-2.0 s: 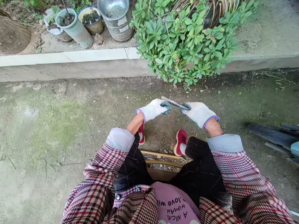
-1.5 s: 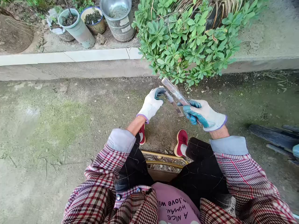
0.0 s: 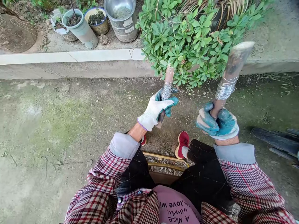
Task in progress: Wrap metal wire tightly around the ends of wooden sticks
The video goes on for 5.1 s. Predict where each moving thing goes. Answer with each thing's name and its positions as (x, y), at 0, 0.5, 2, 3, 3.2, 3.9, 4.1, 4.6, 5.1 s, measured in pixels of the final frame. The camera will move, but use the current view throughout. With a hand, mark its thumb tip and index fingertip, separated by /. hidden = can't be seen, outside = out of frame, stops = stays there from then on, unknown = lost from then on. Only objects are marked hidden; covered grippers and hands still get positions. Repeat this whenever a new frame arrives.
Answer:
long thick wooden stick wound with wire: (226, 87) (236, 90) (260, 72) (230, 85) (242, 81) (254, 78) (251, 82) (243, 73) (280, 75)
short thin wooden stick wound with wire: (166, 93) (168, 92) (172, 98) (167, 100) (166, 100) (172, 100) (172, 100) (161, 102) (153, 101)
right hand: (218, 109)/(204, 112) (224, 114)/(206, 114) (210, 100)/(217, 91) (185, 113)/(189, 110) (194, 108)/(197, 107) (202, 108)/(206, 107) (197, 110)/(200, 108) (205, 98)/(208, 98) (242, 87)/(251, 89)

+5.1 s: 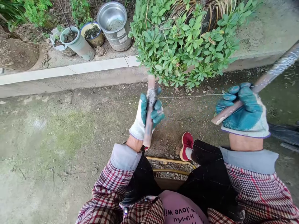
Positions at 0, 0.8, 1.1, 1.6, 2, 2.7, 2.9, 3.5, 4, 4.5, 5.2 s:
long thick wooden stick wound with wire: (276, 71) (291, 74) (291, 77) (296, 78) (289, 71) (213, 90) (220, 90) (218, 88) (287, 80) (297, 85) (198, 91)
short thin wooden stick wound with wire: (150, 107) (140, 99) (141, 100) (142, 98) (151, 102) (180, 115) (180, 118) (178, 107) (141, 96) (141, 91) (171, 99)
left hand: (142, 89)/(160, 92) (147, 97)/(149, 91) (149, 101)/(149, 94) (148, 90)/(149, 92) (151, 91)/(156, 97) (173, 114)/(179, 110) (167, 105)/(172, 102) (172, 118)/(169, 109) (150, 102)/(146, 101) (145, 96)/(141, 96) (174, 114)/(164, 108)
right hand: (238, 86)/(248, 87) (254, 90)/(263, 86) (256, 89)/(264, 88) (261, 89)/(269, 88) (248, 88)/(257, 89) (198, 107)/(196, 106) (205, 107)/(202, 104) (199, 100)/(199, 96) (248, 86)/(260, 94) (257, 95)/(274, 98) (176, 110)/(182, 110)

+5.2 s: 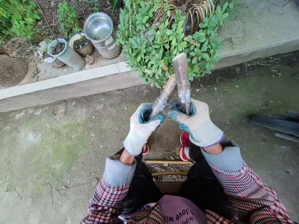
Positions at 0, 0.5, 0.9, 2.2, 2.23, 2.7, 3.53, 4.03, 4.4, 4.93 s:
long thick wooden stick wound with wire: (184, 93) (208, 95) (211, 99) (197, 109) (197, 109) (214, 87) (202, 96) (218, 89) (222, 87) (194, 98)
short thin wooden stick wound with wire: (160, 103) (165, 102) (166, 104) (165, 103) (165, 102) (157, 103) (157, 107) (158, 107) (158, 109) (168, 112)
left hand: (164, 118)/(154, 112) (167, 116)/(161, 115) (170, 116)/(159, 111) (169, 115)/(161, 113) (168, 114)/(162, 114) (143, 102)/(163, 110) (166, 113)/(157, 110) (161, 115)/(167, 111) (155, 114)/(169, 120) (164, 121)/(170, 128)
right hand: (165, 113)/(172, 112) (180, 109)/(183, 109) (179, 113)/(184, 112) (173, 121)/(177, 118) (173, 119)/(177, 117) (190, 99)/(193, 99) (184, 110)/(188, 110) (196, 108)/(197, 108) (197, 107)/(199, 108) (178, 114)/(183, 109)

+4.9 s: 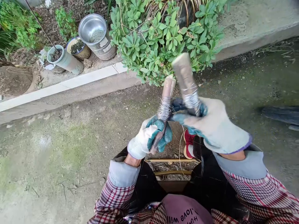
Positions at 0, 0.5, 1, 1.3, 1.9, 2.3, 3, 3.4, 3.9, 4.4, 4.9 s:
long thick wooden stick wound with wire: (190, 96) (197, 101) (189, 111) (187, 115) (198, 105) (215, 83) (211, 93) (185, 110) (161, 178) (161, 211) (170, 144)
short thin wooden stick wound with wire: (164, 112) (162, 108) (156, 112) (153, 112) (154, 118) (161, 123) (164, 123) (167, 151) stops
left hand: (159, 122)/(168, 129) (161, 120)/(168, 117) (154, 108)/(164, 115) (158, 110)/(162, 121) (155, 116)/(161, 120) (165, 123)/(172, 128) (150, 119)/(150, 116) (157, 144)/(159, 139) (162, 202)/(159, 175) outside/(158, 196) (144, 167)/(142, 152)
right hand: (173, 114)/(179, 108) (179, 117)/(187, 117) (172, 125)/(178, 120) (170, 126)/(175, 118) (169, 118)/(176, 116) (186, 99)/(193, 100) (192, 99)/(195, 99) (173, 120)/(177, 120) (162, 179)/(162, 177) (169, 218)/(169, 202) (169, 158)/(172, 152)

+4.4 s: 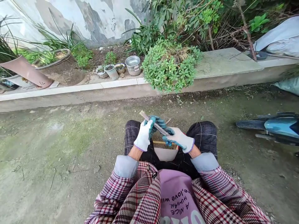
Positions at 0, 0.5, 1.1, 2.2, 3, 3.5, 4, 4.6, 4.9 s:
long thick wooden stick wound with wire: (158, 127) (166, 108) (158, 112) (161, 111) (167, 123) (166, 110) (166, 125) (163, 124) (167, 127)
left hand: (155, 116)/(157, 118) (151, 111)/(150, 111) (159, 116)/(160, 117) (161, 115)/(160, 116) (161, 122)/(160, 123) (161, 122)/(162, 122) (160, 123)/(159, 123) stops
right hand: (161, 137)/(162, 135) (164, 115)/(166, 115) (159, 120)/(161, 119) (167, 116)/(164, 113) (175, 125)/(176, 125) (170, 113)/(171, 115) (168, 126)/(173, 126) (168, 123)/(170, 127) (168, 127)/(171, 127)

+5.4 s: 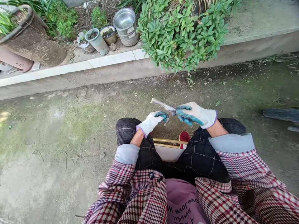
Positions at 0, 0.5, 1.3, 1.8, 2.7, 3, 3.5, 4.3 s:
long thick wooden stick wound with wire: (170, 109) (170, 117) (170, 128) (169, 108) (173, 101) (172, 102) (171, 103) (167, 110)

